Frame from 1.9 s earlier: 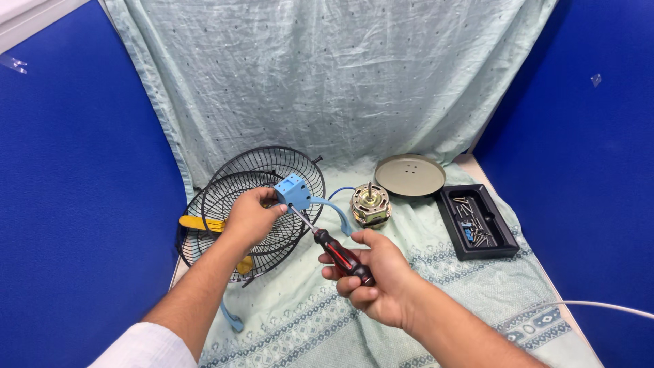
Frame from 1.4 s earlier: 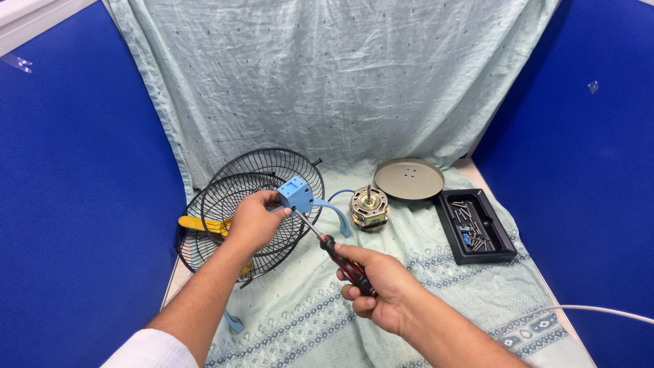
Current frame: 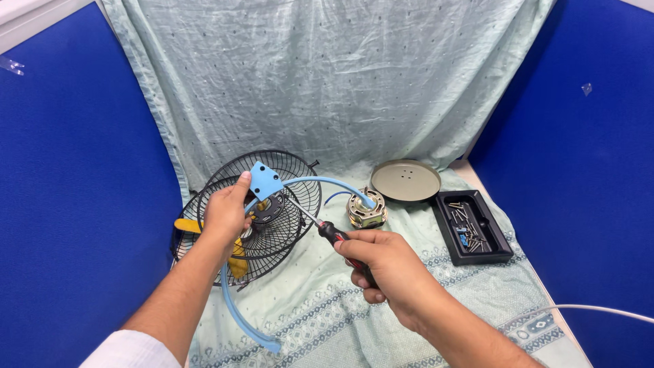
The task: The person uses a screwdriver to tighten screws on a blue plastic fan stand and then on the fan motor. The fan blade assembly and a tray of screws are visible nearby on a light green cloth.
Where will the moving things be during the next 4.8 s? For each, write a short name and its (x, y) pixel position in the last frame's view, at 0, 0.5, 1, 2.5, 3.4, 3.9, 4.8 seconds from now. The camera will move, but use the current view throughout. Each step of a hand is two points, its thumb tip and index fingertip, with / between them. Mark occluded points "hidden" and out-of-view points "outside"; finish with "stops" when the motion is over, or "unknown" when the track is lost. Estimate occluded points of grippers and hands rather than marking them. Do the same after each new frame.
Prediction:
red and black screwdriver: (330, 233) (317, 234) (319, 234) (325, 247) (330, 253) (334, 246) (333, 252)
blue plastic fan stand with curved arms: (265, 182) (277, 184) (281, 187) (285, 202) stops
left hand: (247, 173)/(257, 200) (260, 177)/(267, 203) (268, 180)/(271, 205) (290, 212)/(273, 208) stops
right hand: (339, 246)/(342, 255) (325, 243)/(330, 256) (326, 241)/(334, 256) (329, 250)/(341, 273) (342, 250)/(326, 268) (332, 257)/(344, 251) (349, 238)/(343, 262)

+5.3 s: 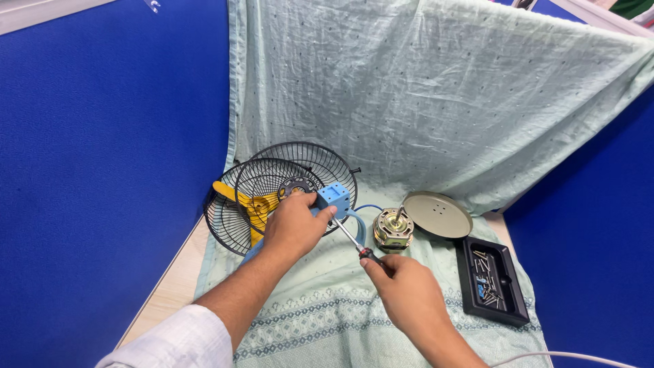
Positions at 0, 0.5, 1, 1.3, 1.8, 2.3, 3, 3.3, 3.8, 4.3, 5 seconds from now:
red and black screwdriver: (368, 256) (367, 268) (369, 258) (370, 265) (369, 265) (369, 269) (367, 269) (366, 269) (367, 266) (367, 265) (365, 254)
left hand: (333, 210)/(320, 206) (334, 212)/(322, 208) (335, 208)/(325, 207) (335, 207)/(322, 203) (335, 208)/(321, 207) (335, 210)/(323, 209) (335, 213)/(322, 205) (336, 214)/(322, 207) (335, 212)/(321, 205) (336, 210)/(321, 207) (328, 193)/(314, 214)
right hand: (367, 259)/(364, 284) (391, 262)/(370, 283) (373, 259)/(378, 280) (383, 264)/(367, 282) (380, 266)/(364, 285) (380, 259)/(361, 292) (379, 269)/(364, 291) (367, 277)/(372, 286) (380, 274)/(377, 284) (380, 269)/(370, 284) (365, 274)/(364, 262)

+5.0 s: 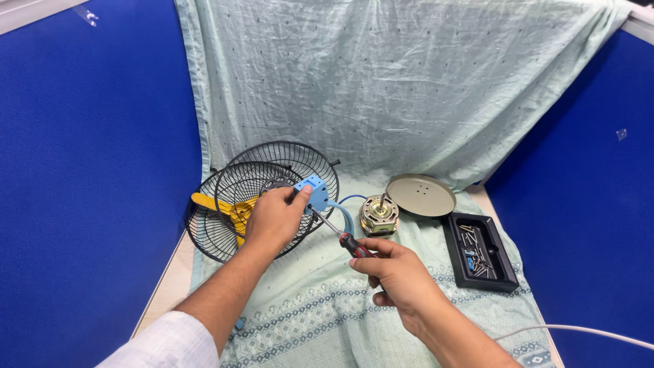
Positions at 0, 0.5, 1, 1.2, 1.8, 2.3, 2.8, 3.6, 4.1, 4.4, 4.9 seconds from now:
red and black screwdriver: (349, 243) (373, 255) (377, 225) (368, 224) (376, 216) (378, 228) (384, 226) (372, 229) (340, 245) (328, 255) (320, 248)
blue plastic fan stand with curved arms: (313, 193) (309, 197) (347, 218) (346, 216) (354, 212) (354, 216) (358, 220) (349, 221) (286, 203) (274, 199) (276, 198)
left hand: (307, 187)/(296, 210) (299, 183)/(295, 200) (334, 207)/(339, 219) (343, 197)/(329, 236) (349, 191)/(340, 231) (345, 187)/(343, 233) (358, 247)/(347, 224) (344, 226)/(338, 230) (270, 193)/(277, 218) (254, 190)/(269, 215) (255, 189)/(272, 214)
right hand: (351, 262)/(351, 251) (373, 279)/(375, 271) (351, 210)/(353, 227) (346, 216)/(348, 232) (355, 214)/(359, 227) (367, 217)/(358, 232) (366, 242)/(361, 237) (352, 223)/(351, 234) (345, 267)/(334, 258) (336, 273)/(324, 267) (328, 264)/(330, 272)

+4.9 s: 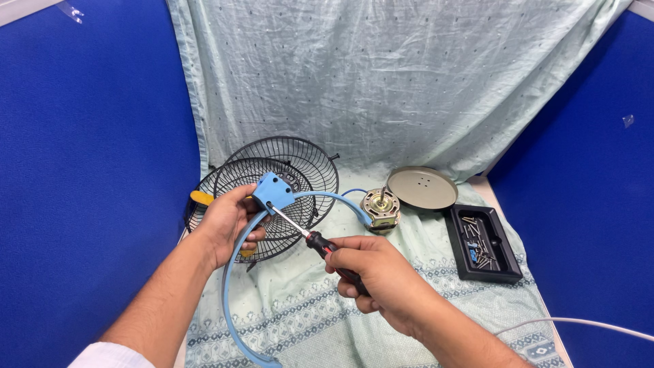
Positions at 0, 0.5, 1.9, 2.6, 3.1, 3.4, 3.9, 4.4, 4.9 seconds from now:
red and black screwdriver: (320, 244) (326, 239) (352, 256) (352, 262) (353, 264) (354, 263) (350, 261) (350, 262) (356, 260)
blue plastic fan stand with curved arms: (274, 193) (280, 195) (299, 201) (303, 202) (307, 204) (308, 206) (305, 204) (308, 197) (312, 197)
left hand: (253, 184)/(270, 210) (260, 188)/(272, 212) (287, 193)/(294, 217) (292, 194)/(296, 218) (296, 197)/(302, 219) (298, 198)/(300, 222) (294, 197)/(297, 219) (296, 188)/(300, 209) (300, 188)/(301, 213)
right hand: (329, 261)/(331, 269) (337, 249)/(332, 256) (374, 242)/(362, 283) (371, 259)/(361, 285) (371, 261)/(360, 291) (356, 273)/(366, 275) (357, 271)/(364, 280) (371, 267)/(357, 285) (375, 261)/(356, 282)

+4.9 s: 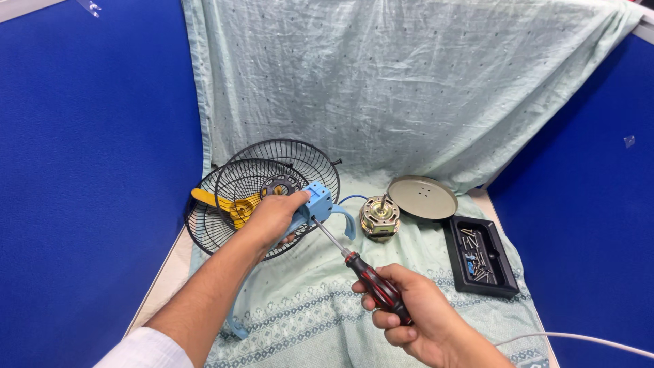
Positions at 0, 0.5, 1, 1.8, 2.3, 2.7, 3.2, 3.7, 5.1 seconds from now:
red and black screwdriver: (359, 267) (360, 268) (360, 268) (358, 266) (360, 269) (361, 269) (362, 267) (390, 261) (376, 248)
blue plastic fan stand with curved arms: (317, 202) (320, 204) (321, 206) (319, 203) (322, 204) (323, 205) (324, 205) (330, 208) (362, 220)
left hand: (306, 193)/(306, 218) (310, 196)/(309, 220) (312, 197)/(311, 218) (311, 195)/(310, 218) (313, 196)/(312, 219) (315, 198)/(315, 221) (314, 197)/(314, 220) (323, 200)/(322, 223) (360, 204)/(352, 247)
right hand: (378, 268)/(358, 288) (378, 263)/(361, 295) (378, 259)/(366, 296) (370, 271)/(366, 284) (374, 267)/(358, 291) (380, 263)/(360, 291) (356, 278)/(363, 280) (365, 257)/(364, 274) (364, 223)/(357, 244)

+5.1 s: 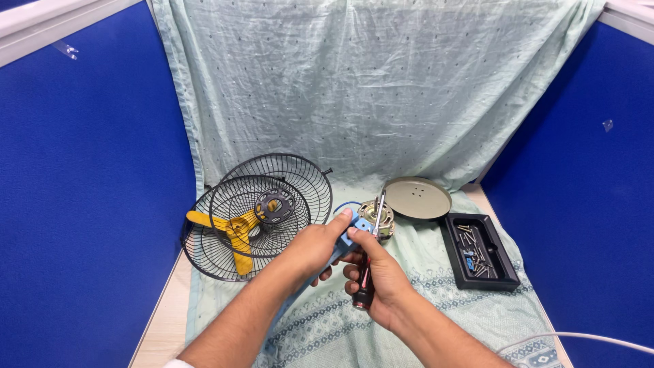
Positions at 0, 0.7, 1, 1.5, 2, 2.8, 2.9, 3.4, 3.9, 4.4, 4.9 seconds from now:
red and black screwdriver: (369, 254) (366, 255) (364, 254) (365, 254) (377, 248) (374, 242) (375, 242) (370, 249) (361, 254) (356, 248) (361, 254)
blue plastic fan stand with curved arms: (353, 227) (355, 235) (347, 242) (346, 235) (359, 226) (349, 229) (349, 227) (340, 224) (331, 233) (333, 245) (334, 249)
left hand: (349, 211)/(345, 255) (354, 220)/(354, 246) (360, 216)/(357, 250) (345, 207)/(354, 240) (338, 246)/(344, 215) (320, 237)/(327, 215) (328, 225)/(334, 216) (323, 210)/(323, 229) (327, 202)/(327, 259) (323, 213)/(333, 263) (335, 221)/(340, 254)
right hand: (354, 230)/(350, 252) (359, 242)/(340, 264) (343, 245)/(338, 264) (353, 236)/(336, 257) (368, 232)/(353, 239) (352, 236)/(346, 242) (355, 233)/(346, 244) (353, 218)/(351, 243) (337, 224)/(334, 251) (329, 241)/(336, 262) (342, 250)/(345, 262)

